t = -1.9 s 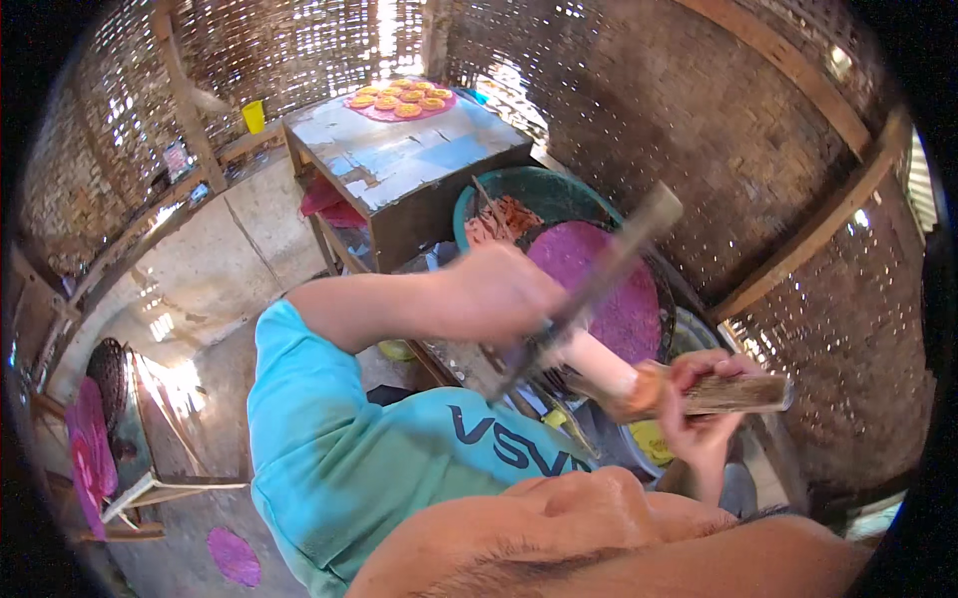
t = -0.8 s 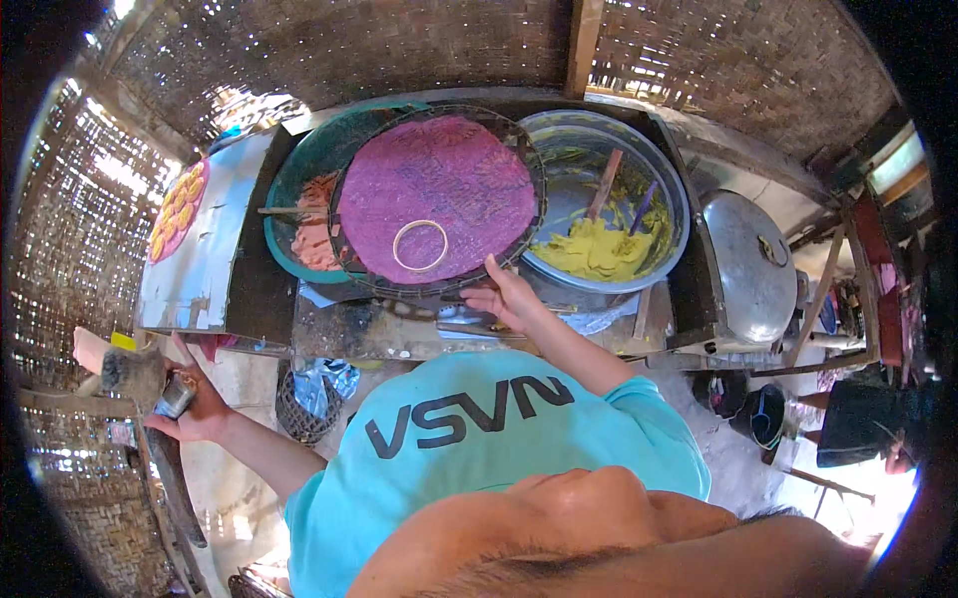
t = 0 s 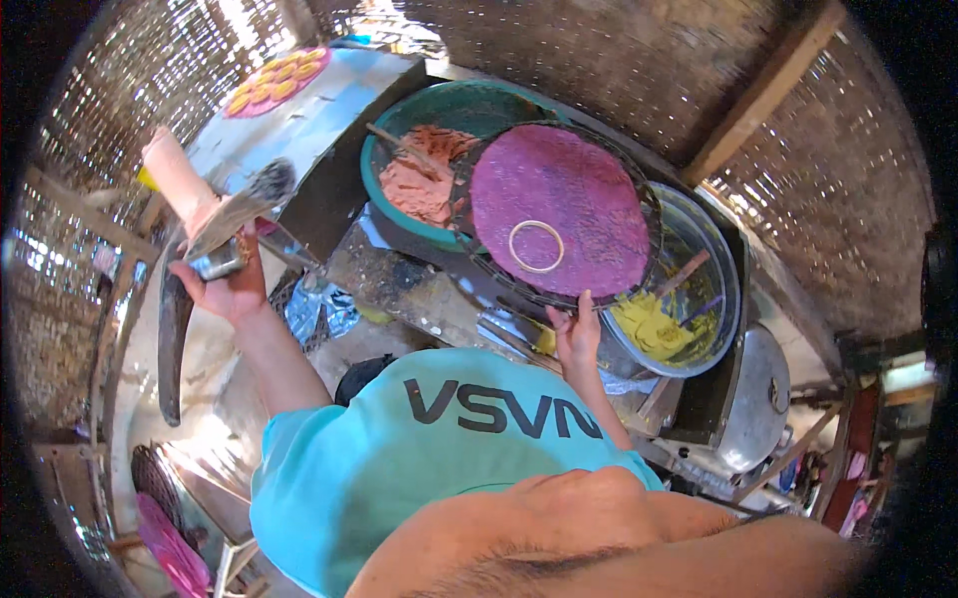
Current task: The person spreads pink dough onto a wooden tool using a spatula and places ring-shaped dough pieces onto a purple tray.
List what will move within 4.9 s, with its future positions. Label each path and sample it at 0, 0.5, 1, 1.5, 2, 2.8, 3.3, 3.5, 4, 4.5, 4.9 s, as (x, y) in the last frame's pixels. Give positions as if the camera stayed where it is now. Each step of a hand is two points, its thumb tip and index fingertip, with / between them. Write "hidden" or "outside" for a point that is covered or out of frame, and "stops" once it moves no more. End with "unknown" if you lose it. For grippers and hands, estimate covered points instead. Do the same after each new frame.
metal dough press cylinder with wooden handle: (190, 272) (199, 261) (203, 186) (247, 127) (237, 125) (238, 125) stops
wooden press plunger: (207, 214) (223, 214) (259, 186) (296, 145) (278, 145) (283, 143) (293, 140) stops
round tray with purple mat: (558, 212) (569, 205) (574, 196) stops
wooden spatula with pink dough: (404, 148) (404, 148) (404, 148) (404, 148) (435, 164) (430, 176) (414, 166) (439, 163) (448, 164) (465, 187) (439, 171)
left hand: (172, 271)/(184, 219) (179, 262)/(189, 238) (202, 191)/(211, 170) (250, 129)/(272, 115) (234, 134)/(251, 119) (239, 130)/(253, 118) (250, 130)/(263, 115) stops
right hand: (588, 293)/(576, 288) (603, 286)/(591, 284) (490, 268)/(485, 266) (422, 110)/(425, 125) (434, 177)/(443, 185) (434, 182)/(430, 185) (416, 180)/(410, 180) (439, 165)/(437, 163) (448, 169)/(443, 174) (464, 201)/(463, 199) (447, 183)/(444, 182)

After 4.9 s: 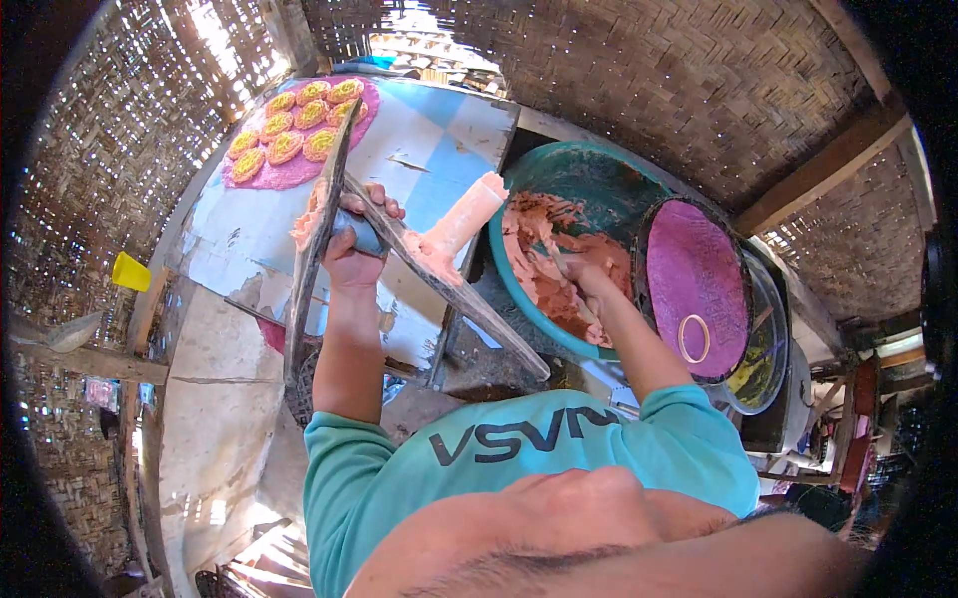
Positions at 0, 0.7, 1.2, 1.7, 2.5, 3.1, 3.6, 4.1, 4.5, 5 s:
metal dough press cylinder with wooden handle: (322, 227) (349, 233) (550, 280) (609, 323) (619, 329) (634, 325) (596, 304) (599, 310) (635, 328) (619, 328)
wooden press plunger: (431, 257) (451, 269) (511, 342) (567, 382) (591, 390) (599, 385) (608, 359) (575, 370) (584, 393) (618, 369)
wooden spatula with pink dough: (557, 257) (635, 250) (662, 303) (765, 405) (752, 366) (773, 367) (766, 316) (747, 341) (743, 344) (779, 380)
left hand: (346, 239)/(361, 207) (379, 215)/(386, 197) (544, 294)/(538, 248) (613, 321)/(606, 296) (619, 328)/(615, 298) (638, 324)/(625, 298) (620, 296)/(617, 268) (606, 308)/(591, 283) (626, 335)/(614, 307) (632, 336)/(614, 309)
right hand: (564, 269)/(557, 266) (663, 305)/(636, 314) (714, 327)/(700, 314) (730, 392)/(729, 387) (784, 358)/(784, 341) (736, 373)/(736, 360) (772, 314)/(793, 301) (762, 346)/(770, 322) (749, 344)/(750, 332) (738, 376)/(738, 382)

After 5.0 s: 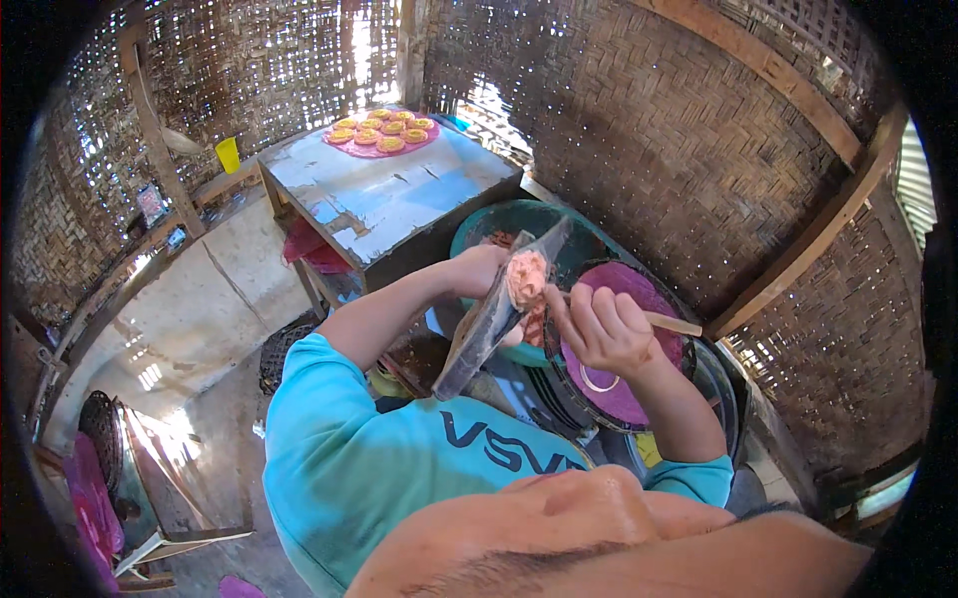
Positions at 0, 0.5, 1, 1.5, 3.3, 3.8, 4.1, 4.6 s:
metal dough press cylinder with wooden handle: (509, 292) (540, 257) (522, 252) (524, 251) (499, 279) (534, 317) (557, 352) (600, 339)
wooden press plunger: (501, 332) (555, 295) (543, 296) (538, 296) (614, 288) (584, 318) (593, 349) (638, 343)
wooden spatula with pink dough: (621, 311) (574, 232) (578, 249) (579, 241) hidden (477, 259) stops
left hand: (515, 296)/(512, 281) (546, 253)/(549, 234) (527, 244)/(533, 230) (526, 246)/(528, 237) (508, 302)/(531, 252) (537, 338)/(553, 309) (550, 384)/(576, 347) (591, 366)/(616, 333)
right hand: (575, 302)/(560, 284) (592, 271)/(593, 255) (596, 284)/(604, 261) (595, 270)/(605, 256) (631, 314)/(609, 270) (554, 385)/(604, 311) (552, 411)/(607, 353) (638, 418)/(611, 382)

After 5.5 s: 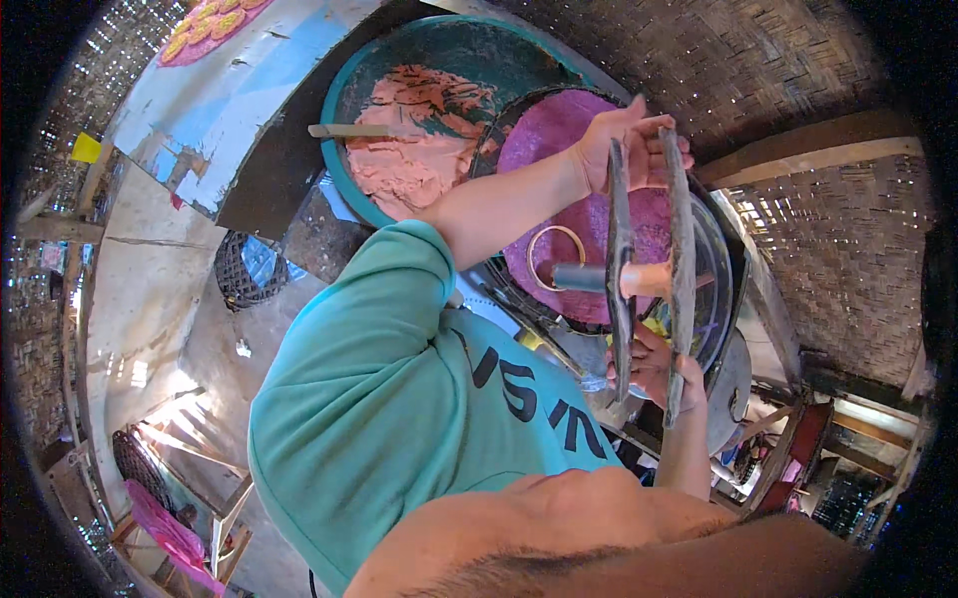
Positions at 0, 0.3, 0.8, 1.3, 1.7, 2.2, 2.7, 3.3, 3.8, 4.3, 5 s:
metal dough press cylinder with wooden handle: (608, 278) (599, 277) (590, 240) (589, 277) (605, 210) (466, 236) (355, 162) (385, 165) (487, 130) (574, 194) (568, 184)
wooden press plunger: (674, 278) (654, 276) (640, 240) (632, 276) (651, 218) (438, 146) (292, 143) (322, 138) (546, 140) (628, 186) (606, 172)
thin ring mold: (557, 259) (557, 259) (557, 259) (557, 259) (557, 259) (557, 259) (556, 259) (543, 195) stops
left hand: (637, 101)/(670, 122) (598, 96)/(634, 125) (583, 58)/(611, 89) (575, 93)/(600, 126) (585, 75)/(643, 95) (484, 146)/(490, 115) (361, 137)/(369, 105) (379, 139)/(385, 105) (509, 150)/(510, 97) outside/(622, 20) (508, 6)/(557, 29)
right hand: (686, 360)/(626, 323) (668, 355)/(620, 322) (640, 327)/(623, 302) (633, 359)/(615, 338) (628, 311)/(614, 283) (593, 249)/(594, 252) (584, 253)/(590, 258) (575, 194)/(581, 199) (605, 221)/(554, 211) (665, 233)/(601, 245) (638, 214)/(607, 240)

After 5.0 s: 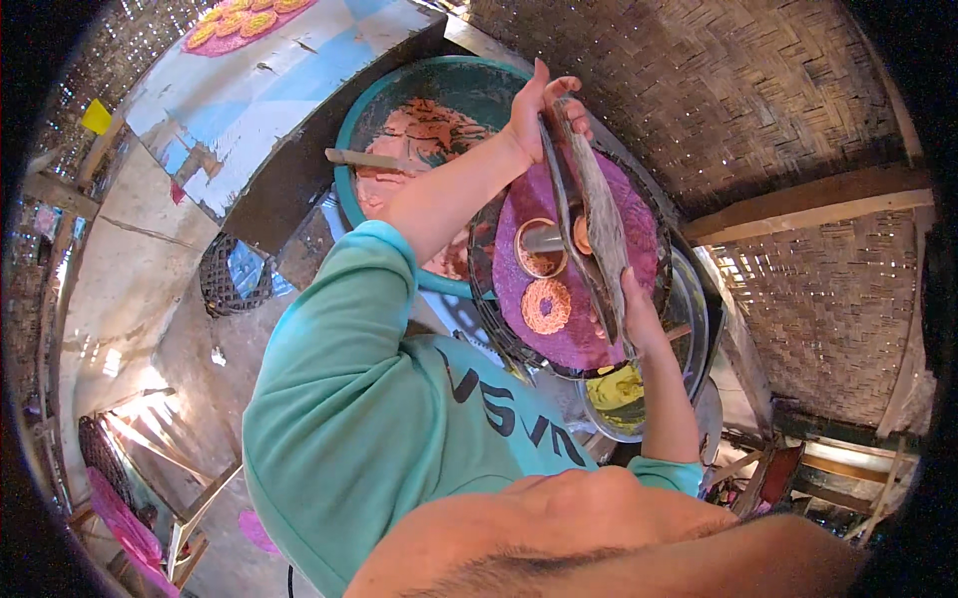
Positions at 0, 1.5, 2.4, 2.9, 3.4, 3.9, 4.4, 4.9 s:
metal dough press cylinder with wooden handle: (566, 236) hidden hidden hidden (572, 231) (596, 389) (416, 285) (241, 178)
wooden press plunger: (602, 227) (520, 167) (317, 193) (317, 192) (599, 217) (647, 533) (683, 476) (599, 258)
thin ring mold: (540, 248) (540, 248) (561, 205) (555, 197) stops
left hand: (533, 59)/(574, 87) (520, 186)/(523, 156) (311, 177)/(334, 167) (332, 197)/(348, 169) (542, 252)/(541, 238) (534, 383)/(540, 357) (425, 335)/(417, 290) (252, 180)/(282, 68)
right hand: (627, 268)/(595, 290) (592, 228)/(579, 227) (588, 216)/(595, 222) (583, 211)/(589, 217) (575, 215)/(623, 156) (578, 481)/(641, 525) (764, 493)/(820, 481) (713, 333)/(710, 284)

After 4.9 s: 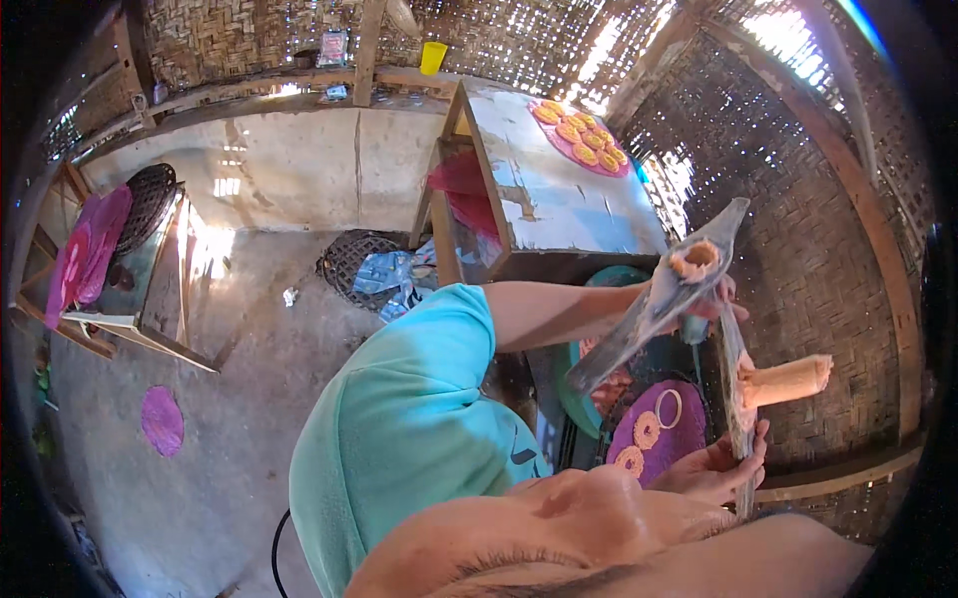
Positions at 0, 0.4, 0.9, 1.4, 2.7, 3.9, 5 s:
metal dough press cylinder with wooden handle: (681, 281) (598, 144) (583, 164) (575, 159) (572, 148) (620, 336) (624, 299)
wooden press plunger: (748, 389) (669, 204) (626, 223) (612, 214) (597, 205) (561, 341) (564, 337)
wooden spatula with pink dough: hidden hidden (609, 338) hidden (647, 350) (706, 390) (740, 380)
left hand: (700, 292)/(724, 274) (605, 131)/(624, 147) (583, 156)/(598, 168) (571, 144)/(589, 159) (573, 148)/(582, 149) (628, 335)/(641, 324) (635, 308)/(645, 302)
right hand: (758, 458)/(761, 439) (654, 323)/(659, 318) (586, 356)/(590, 363) (607, 354)/(599, 361) (630, 376)/(630, 371) (684, 403)/(693, 371) (726, 429)/(749, 417)

